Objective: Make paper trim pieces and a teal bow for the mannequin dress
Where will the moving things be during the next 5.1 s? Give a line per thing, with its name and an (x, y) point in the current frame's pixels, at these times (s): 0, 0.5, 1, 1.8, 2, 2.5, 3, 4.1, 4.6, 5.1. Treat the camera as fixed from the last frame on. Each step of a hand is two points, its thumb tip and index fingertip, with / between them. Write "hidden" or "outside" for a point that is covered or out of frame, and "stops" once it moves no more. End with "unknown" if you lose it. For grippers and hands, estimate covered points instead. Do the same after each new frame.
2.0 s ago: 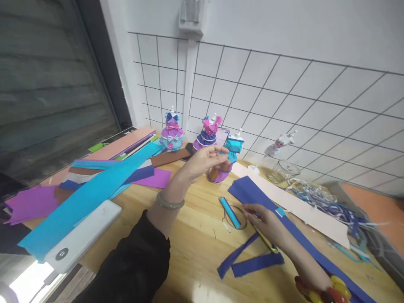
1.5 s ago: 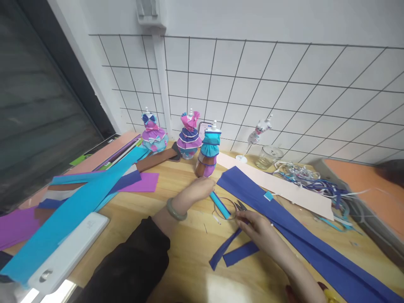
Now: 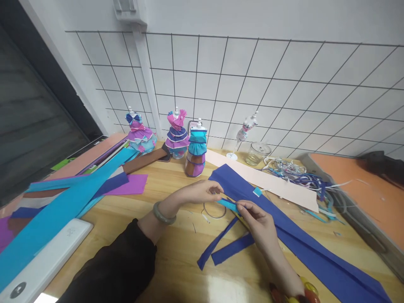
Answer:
teal paper piece with navy edges: (229, 205) (230, 205) (226, 195) (216, 182) (217, 182) (219, 187) (223, 192) (219, 198) stops
small black thread snips: (232, 206) (232, 206) (232, 206) (236, 206) (240, 203) (238, 203) (237, 202) (231, 206) stops
left hand: (222, 199)/(224, 195) (231, 201)/(229, 202) (229, 200)/(226, 197) (224, 186)/(223, 182) (224, 188)/(224, 185) (228, 192)/(226, 192) (231, 201)/(228, 201) (225, 206)/(227, 208) stops
right hand: (238, 206)/(236, 207) (247, 201)/(236, 197) (250, 201)/(248, 196) (244, 217)/(236, 211) (249, 211)/(244, 207) (241, 204)/(235, 210) (239, 206)/(239, 218) (233, 209)/(236, 224) (232, 210)/(230, 219) (232, 211)/(227, 215)

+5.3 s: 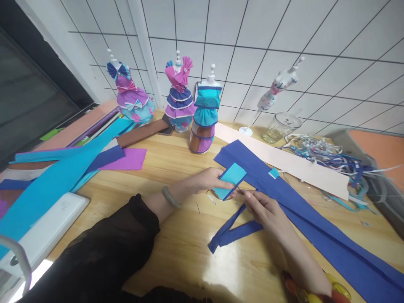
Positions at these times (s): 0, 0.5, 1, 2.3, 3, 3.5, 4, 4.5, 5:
right hand: (245, 194)/(236, 197) (244, 193)/(244, 207) (242, 193)/(243, 207) (241, 192)/(238, 206) (240, 192)/(237, 203) (243, 191)/(239, 202) (244, 192)/(245, 208) (243, 191)/(250, 210) (244, 192)/(249, 209)

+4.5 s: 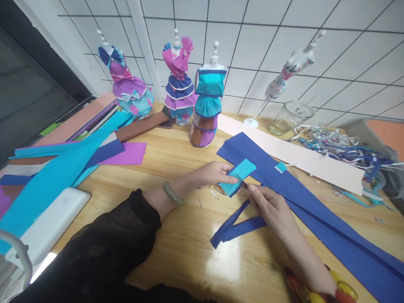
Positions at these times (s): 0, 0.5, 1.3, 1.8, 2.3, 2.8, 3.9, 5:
teal paper piece with navy edges: (237, 178) (237, 177) (236, 180) (234, 187) (232, 188) (231, 189) (229, 190) (215, 158)
left hand: (242, 183)/(242, 181) (241, 183)/(242, 181) (240, 179)/(239, 183) (241, 181)/(238, 185) (241, 182)/(236, 185) (241, 183)/(234, 186) (240, 182)/(235, 185) (219, 152)/(219, 154)
right hand: (248, 187)/(255, 206) (248, 187)/(254, 205) (249, 187)/(250, 203) (247, 187)/(249, 202) (246, 187)/(245, 200) (245, 187)/(244, 199) unknown

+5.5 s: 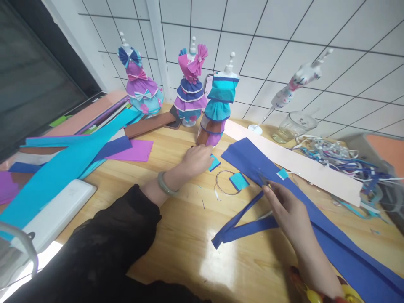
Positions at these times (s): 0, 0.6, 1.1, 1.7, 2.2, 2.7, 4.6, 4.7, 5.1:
long purple crepe paper sheet: (134, 151) (134, 151) (134, 151) (134, 151) (134, 151) (134, 151) (134, 151) (111, 160) (98, 158)
left hand: (212, 157)/(210, 152) (213, 158)/(207, 157) (205, 157)/(200, 158) (207, 159)/(203, 161) (226, 162)/(221, 162) (240, 178)/(237, 178) (143, 154)/(150, 153) (142, 150)/(149, 150) (149, 136)/(163, 130)
right hand: (265, 190)/(264, 184) (254, 189)/(250, 182) (247, 180)/(245, 182) (247, 179)/(246, 182) (247, 178)/(246, 179) (242, 179)/(246, 171) unknown

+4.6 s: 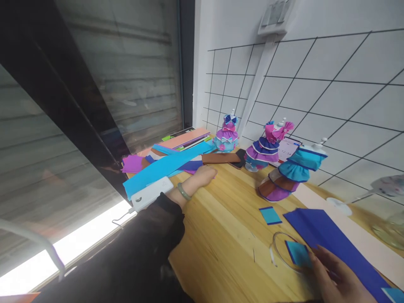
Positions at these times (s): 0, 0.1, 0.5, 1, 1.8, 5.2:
long purple crepe paper sheet: (134, 163) (186, 172) (193, 169) (234, 225) (247, 259) (212, 196)
left hand: (211, 177)/(214, 179) (211, 174)/(215, 176) (236, 170)/(245, 169) outside (258, 253)/(246, 244) (256, 215)/(254, 207)

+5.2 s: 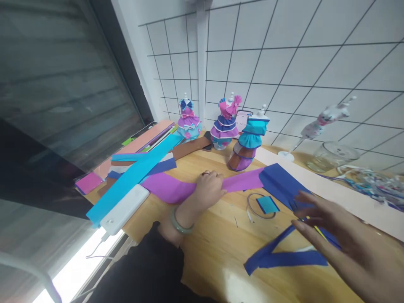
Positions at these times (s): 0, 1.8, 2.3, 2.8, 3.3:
long purple crepe paper sheet: (186, 189) (194, 167) (173, 174) stops
mini mannequin in teal and brown dress: (250, 141) (250, 141) (250, 141) (257, 134) (267, 135)
left hand: (229, 190)/(227, 183) (196, 156)/(198, 148) (220, 146)/(224, 143) (222, 147)/(225, 145) (224, 149)/(227, 147)
right hand: (301, 230)/(299, 205) (299, 230)/(294, 234) (273, 123)/(280, 110) (268, 103)/(269, 110) (278, 104)/(282, 112)

